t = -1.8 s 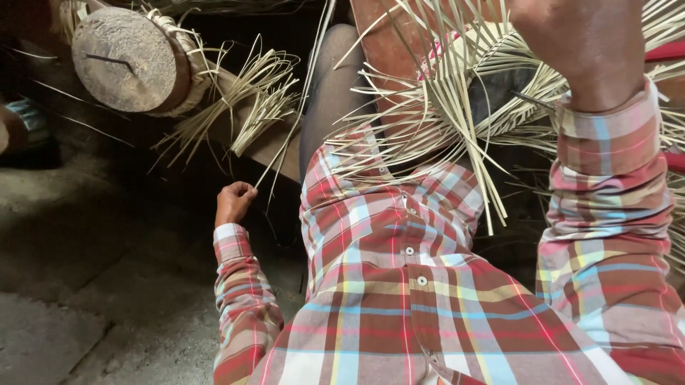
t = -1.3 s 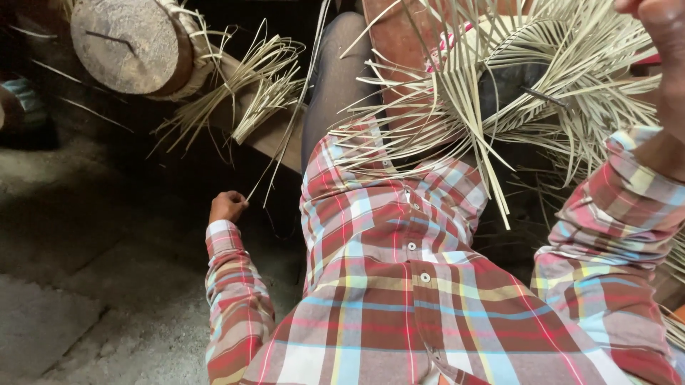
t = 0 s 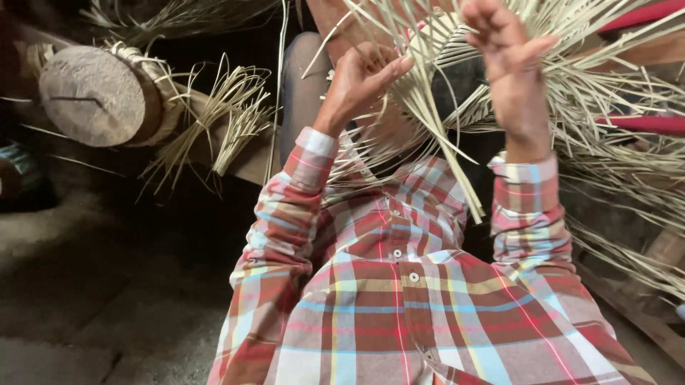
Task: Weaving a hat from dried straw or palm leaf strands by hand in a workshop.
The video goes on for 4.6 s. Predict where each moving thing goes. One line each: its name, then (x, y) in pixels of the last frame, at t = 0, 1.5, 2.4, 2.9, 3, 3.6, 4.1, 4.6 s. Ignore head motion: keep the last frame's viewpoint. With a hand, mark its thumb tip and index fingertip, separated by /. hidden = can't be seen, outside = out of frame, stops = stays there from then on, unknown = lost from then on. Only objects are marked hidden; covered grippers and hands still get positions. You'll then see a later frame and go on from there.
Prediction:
partly woven straw hat on a dark mold: (460, 80) (445, 71) (446, 80) (446, 80) (445, 79) (449, 72) stops
left hand: (409, 65)/(393, 72) (417, 65)/(415, 65) (396, 63)/(391, 72) (374, 87)/(363, 101) (372, 87)/(362, 100) (370, 75)/(355, 91) (360, 94)/(355, 90) (367, 65)/(363, 87)
right hand: (551, 41)/outside (426, 62)/(419, 43) (363, 78)/(349, 79) (318, 133)/(324, 137) (318, 135)/(325, 141) (494, 105)/(498, 109) (479, 103)/(483, 106) (495, 92)/(500, 78)

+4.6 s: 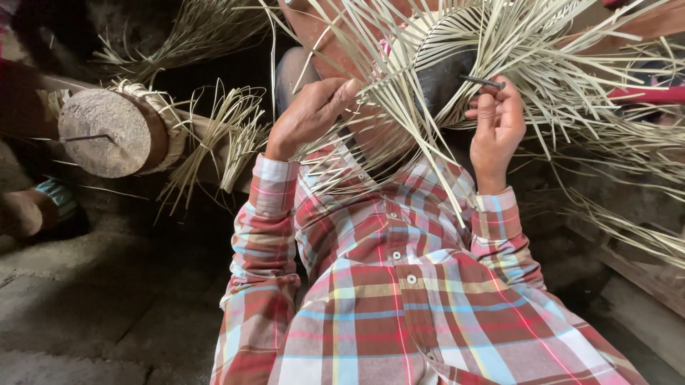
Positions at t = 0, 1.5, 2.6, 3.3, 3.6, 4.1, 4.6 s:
partly woven straw hat on a dark mold: (442, 70) (447, 72) (423, 80) stops
left hand: (351, 85)/(352, 104) (374, 95)/(370, 104) (351, 125)/(354, 131) (352, 129)/(353, 126) (348, 126)/(351, 122) (349, 128)/(353, 125) (353, 132)/(356, 123)
right hand: (488, 92)/(492, 77) (512, 88)/(475, 82) (482, 101)/(447, 94) (431, 135)/(439, 108) (429, 106)/(427, 71) (357, 129)/(352, 120) (360, 123)/(356, 118)

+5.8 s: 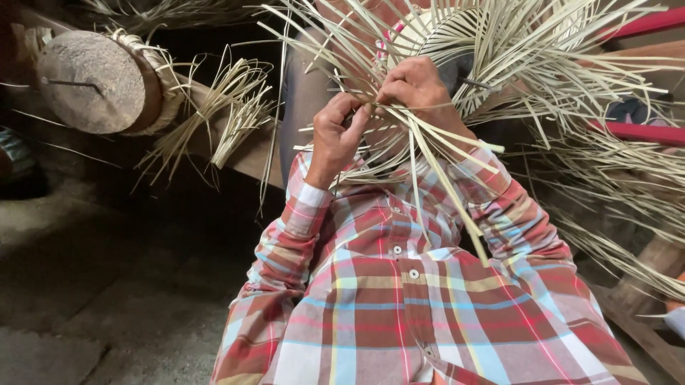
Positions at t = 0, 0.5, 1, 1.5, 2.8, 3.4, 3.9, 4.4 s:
left hand: (368, 109)/(369, 109) (369, 114)/(373, 111) (371, 114)/(375, 104) (371, 108)/(374, 110) (374, 99)/(378, 104) (379, 100)/(379, 104) (384, 101)/(388, 95) (377, 106)/(388, 91)
right hand: (375, 108)/(381, 101) (376, 112)/(380, 104) (371, 102)/(371, 86) (382, 116)/(379, 105) (385, 105)/(384, 103) (388, 105)/(385, 98) (402, 109)/(392, 92) (393, 90)/(395, 87)

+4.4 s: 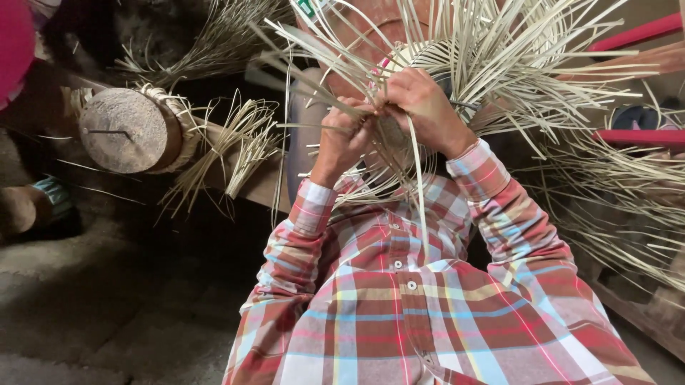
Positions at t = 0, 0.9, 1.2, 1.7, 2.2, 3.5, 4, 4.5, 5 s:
left hand: (370, 124)/(378, 110) (381, 115)/(388, 113) (383, 116)/(385, 111) (386, 115)/(391, 110) (385, 109)/(391, 108) (382, 100)/(385, 96) (390, 93)/(391, 99) (403, 106)/(396, 101) (396, 107)/(392, 102)
right hand: (382, 108)/(383, 106) (390, 99)/(389, 103) (390, 101)/(389, 101) (388, 92)/(385, 93) (387, 103)/(391, 84) (395, 88)/(392, 89) (402, 102)/(408, 105) (433, 98)/(436, 86) (402, 62)/(399, 77)

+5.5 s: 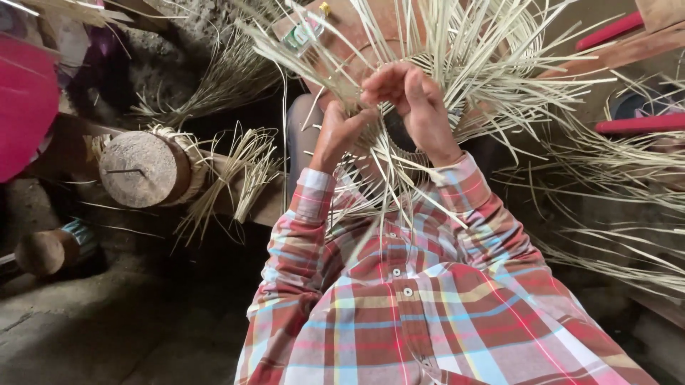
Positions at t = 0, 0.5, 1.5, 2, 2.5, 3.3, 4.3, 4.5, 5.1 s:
left hand: (371, 115)/(375, 119) (379, 116)/(375, 116) (345, 124)/(360, 138) (342, 149)/(343, 146) (341, 147)/(343, 147) (343, 147)/(345, 146) (339, 142)/(345, 146) (345, 143)/(344, 144) (342, 140)/(344, 133)
right hand: (413, 77)/(374, 84) (385, 111)/(375, 103) (320, 175)/(322, 172) (320, 197)/(327, 209) (396, 104)/(376, 85) (337, 136)/(348, 134) (346, 145)/(342, 144) (337, 138)/(340, 135) (350, 147)/(348, 140)

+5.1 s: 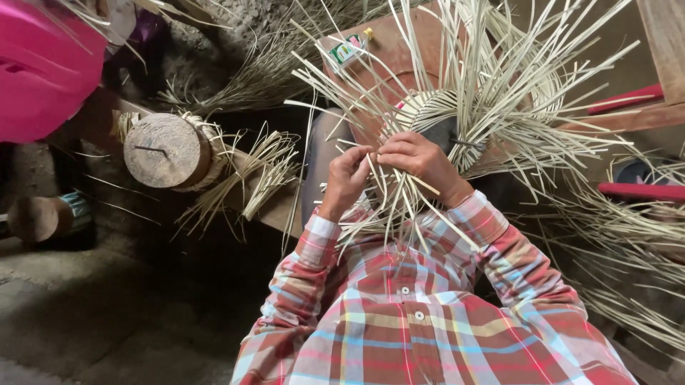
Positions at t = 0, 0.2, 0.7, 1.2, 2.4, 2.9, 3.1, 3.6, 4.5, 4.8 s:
left hand: (373, 159)/(375, 152) (377, 156)/(381, 152) (377, 155)/(384, 156) (381, 162)/(384, 158) (382, 149)/(385, 153) (389, 151)/(391, 147) (387, 152)/(392, 142) (391, 145)/(391, 147) (392, 142)/(397, 146) (392, 145)/(399, 135)
right hand: (382, 166)/(381, 159) (380, 154)/(378, 148) (384, 166)/(385, 160) (379, 153)/(378, 152) (393, 158)/(388, 156) (388, 137)/(390, 136) (396, 134)/(392, 138) (393, 142)/(392, 138) (404, 144)/(399, 142) (394, 130)/(392, 116)

